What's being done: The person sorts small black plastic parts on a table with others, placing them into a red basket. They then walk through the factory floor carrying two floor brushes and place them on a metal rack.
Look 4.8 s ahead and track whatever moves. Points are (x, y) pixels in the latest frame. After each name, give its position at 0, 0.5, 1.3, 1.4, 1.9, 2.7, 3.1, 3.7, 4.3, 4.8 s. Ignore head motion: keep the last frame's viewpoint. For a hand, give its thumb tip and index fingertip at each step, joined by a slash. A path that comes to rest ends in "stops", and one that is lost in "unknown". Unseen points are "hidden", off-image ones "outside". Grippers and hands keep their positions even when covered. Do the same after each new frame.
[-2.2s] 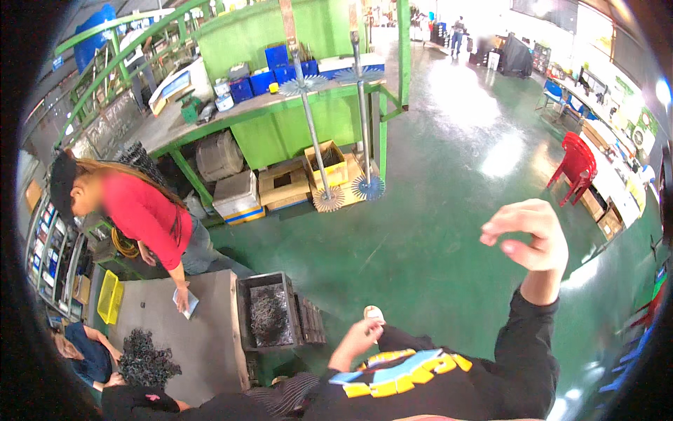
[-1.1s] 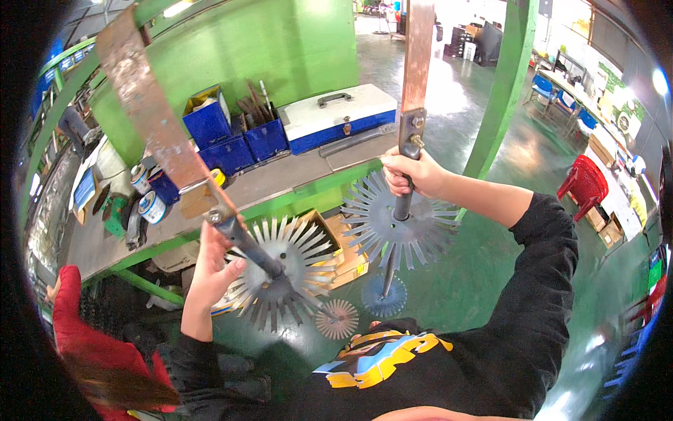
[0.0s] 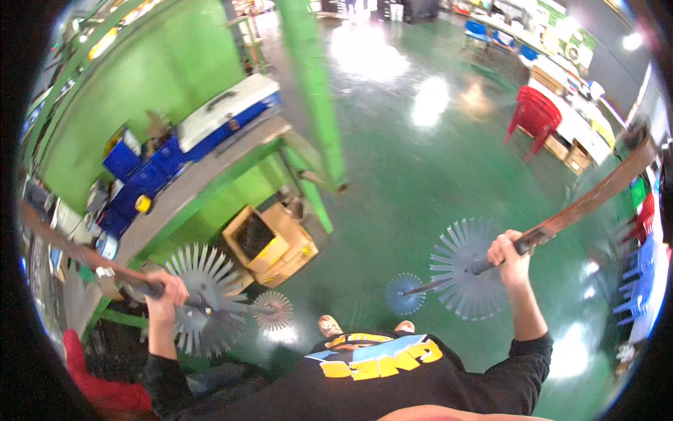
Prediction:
hooked metal rod with spiked discs, pinkish end disc: (200, 302) (358, 276) (431, 123) (431, 103) (398, 60) (360, 54) (338, 41) (316, 20) (305, 21) (294, 19)
hooked metal rod with spiked discs, blue end disc: (475, 268) (526, 284) (551, 180) (542, 159) (486, 72) (409, 27) (389, 21) (367, 18) (346, 12) (325, 10)
left hand: (176, 283)/(172, 290) (369, 253)/(361, 254) (428, 114)/(427, 117) (428, 97)/(426, 100) (389, 56)/(390, 58) (353, 51)/(353, 51) (332, 38)/(332, 39) (309, 18)/(311, 19) (300, 20)/(300, 20) (290, 18)/(290, 18)
right hand: (501, 239)/(506, 253) (531, 254)/(536, 258) (558, 158)/(558, 162) (547, 139)/(548, 142) (488, 62)/(490, 66) (408, 19)/(411, 21) (390, 14)/(393, 15) (365, 14)/(367, 13) (347, 7)/(347, 8) (325, 6)/(326, 7)

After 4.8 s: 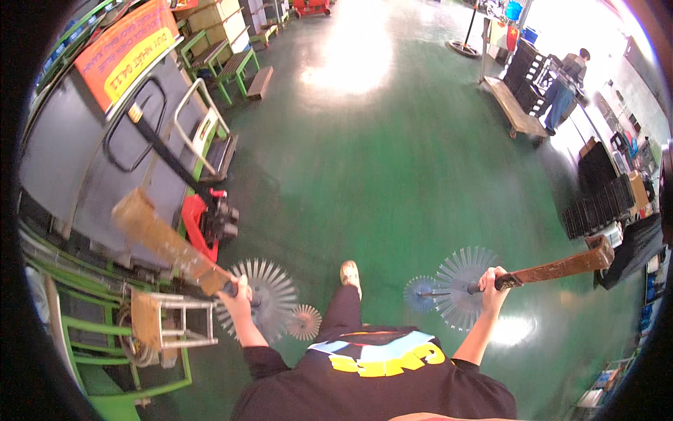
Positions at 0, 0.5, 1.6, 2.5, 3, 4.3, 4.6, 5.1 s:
hooked metal rod with spiked discs, pinkish end disc: (257, 303) (272, 129) (312, 26) (322, 7) outside outside outside outside
hooked metal rod with spiked discs, blue end disc: (471, 288) (446, 136) (394, 21) (376, 1) outside outside stops
left hand: (243, 278)/(237, 284) (259, 116)/(255, 121) (310, 21)/(307, 22) (321, 5)/(319, 5) outside outside outside outside
right hand: (491, 269)/(493, 279) (469, 116)/(468, 123) (405, 14)/(404, 16) outside outside outside stops

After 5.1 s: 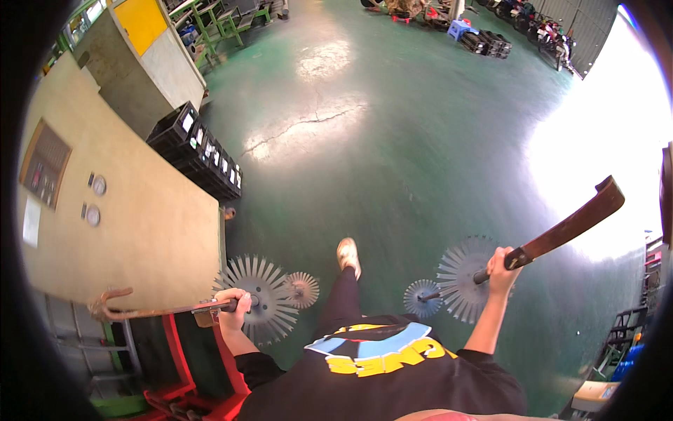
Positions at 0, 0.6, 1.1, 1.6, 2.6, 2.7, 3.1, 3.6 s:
hooked metal rod with spiked discs, pinkish end disc: (256, 301) (273, 97) (283, 53) (291, 17) outside outside outside outside
hooked metal rod with spiked discs, blue end disc: (477, 279) (431, 85) (382, 28) (362, 2) outside outside outside outside
left hand: (248, 293)/(243, 304) (270, 93)/(265, 97) (283, 52)/(279, 52) (292, 16)/(289, 17) outside outside outside outside
right hand: (501, 245)/(503, 258) (447, 71)/(448, 76) (388, 20)/(389, 21) outside outside outside outside outside

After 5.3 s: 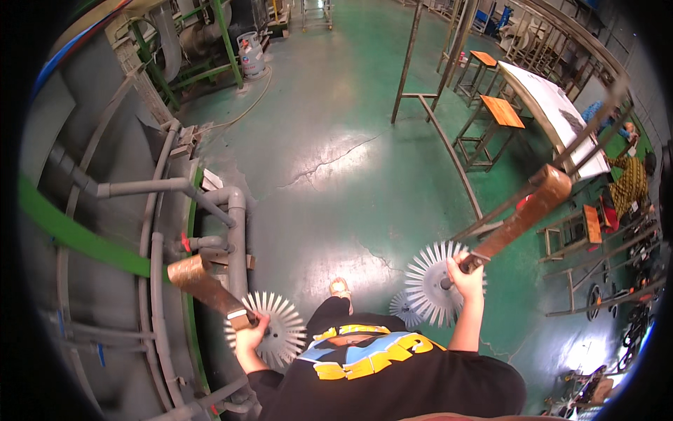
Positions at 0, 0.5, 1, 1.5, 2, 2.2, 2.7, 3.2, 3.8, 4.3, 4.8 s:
hooked metal rod with spiked discs, pinkish end disc: (266, 330) (261, 163) (262, 86) (286, 45) (306, 21) (316, 15) (333, 3) (343, 1) outside outside outside
hooked metal rod with spiked discs, blue end disc: (446, 284) (403, 117) (366, 47) (363, 26) (370, 10) (374, 3) outside outside outside outside outside
left hand: (265, 317)/(261, 324) (265, 139)/(259, 143) (266, 70)/(262, 72) (294, 35)/(290, 36) (311, 13)/(308, 14) (319, 8)/(317, 8) outside outside outside outside outside
right hand: (447, 261)/(456, 270) (405, 107)/(409, 112) (372, 40)/(374, 43) (371, 22)/(371, 23) (374, 7)/(375, 7) (379, 0)/(379, 1) outside outside outside outside outside

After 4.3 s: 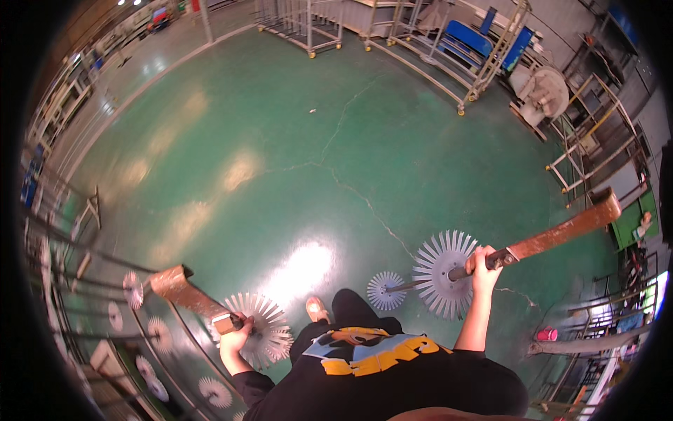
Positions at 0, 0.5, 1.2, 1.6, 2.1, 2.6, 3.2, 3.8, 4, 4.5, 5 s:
hooked metal rod with spiked discs, pinkish end disc: (253, 330) (270, 157) (346, 35) (386, 8) outside outside (425, 1) stops
hooked metal rod with spiked discs, blue end disc: (453, 275) (431, 164) (438, 90) (441, 72) (442, 66) (437, 59) (439, 55) (466, 53) (473, 52) (478, 35) (473, 22)
left hand: (251, 318)/(246, 325) (280, 158)/(276, 155) (348, 39)/(343, 39) (389, 7)/(385, 7) outside outside outside outside outside (380, 14)/(378, 14) (398, 69)/(398, 71)
right hand: (476, 247)/(477, 262) (447, 159)/(450, 165) (461, 95)/(463, 98) (462, 78)/(462, 80) (464, 69)/(458, 71) (456, 60)/(452, 63) (459, 57)/(455, 58) (475, 59)/(473, 59) (481, 58)/(482, 59) (483, 35)/(483, 37) (474, 10)/(476, 14)

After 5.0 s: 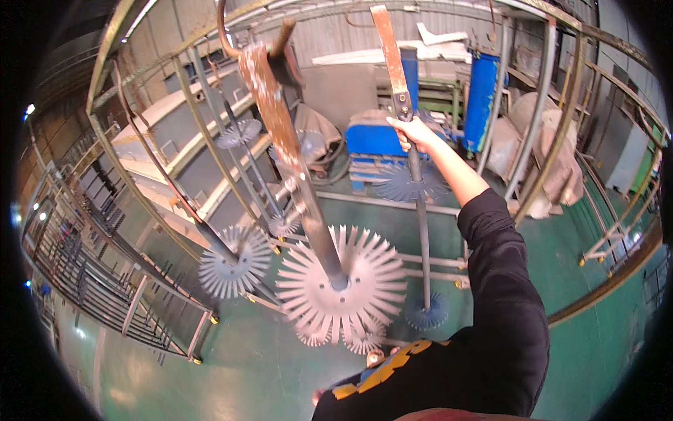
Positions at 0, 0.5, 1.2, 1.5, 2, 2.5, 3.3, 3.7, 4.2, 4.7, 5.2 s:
hooked metal rod with spiked discs, blue end disc: (416, 182) (377, 159) (367, 158) (394, 151) (394, 151) hidden hidden hidden hidden hidden hidden
left hand: (315, 385)/(318, 389) (336, 381)/(338, 386) (324, 386)/(325, 390) (317, 350)/(315, 354) (419, 392)/(414, 390) outside/(508, 420) unknown
right hand: (393, 119)/(407, 131) (357, 104)/(362, 114) (360, 133)/(367, 126) (415, 172)/(418, 168) outside unknown

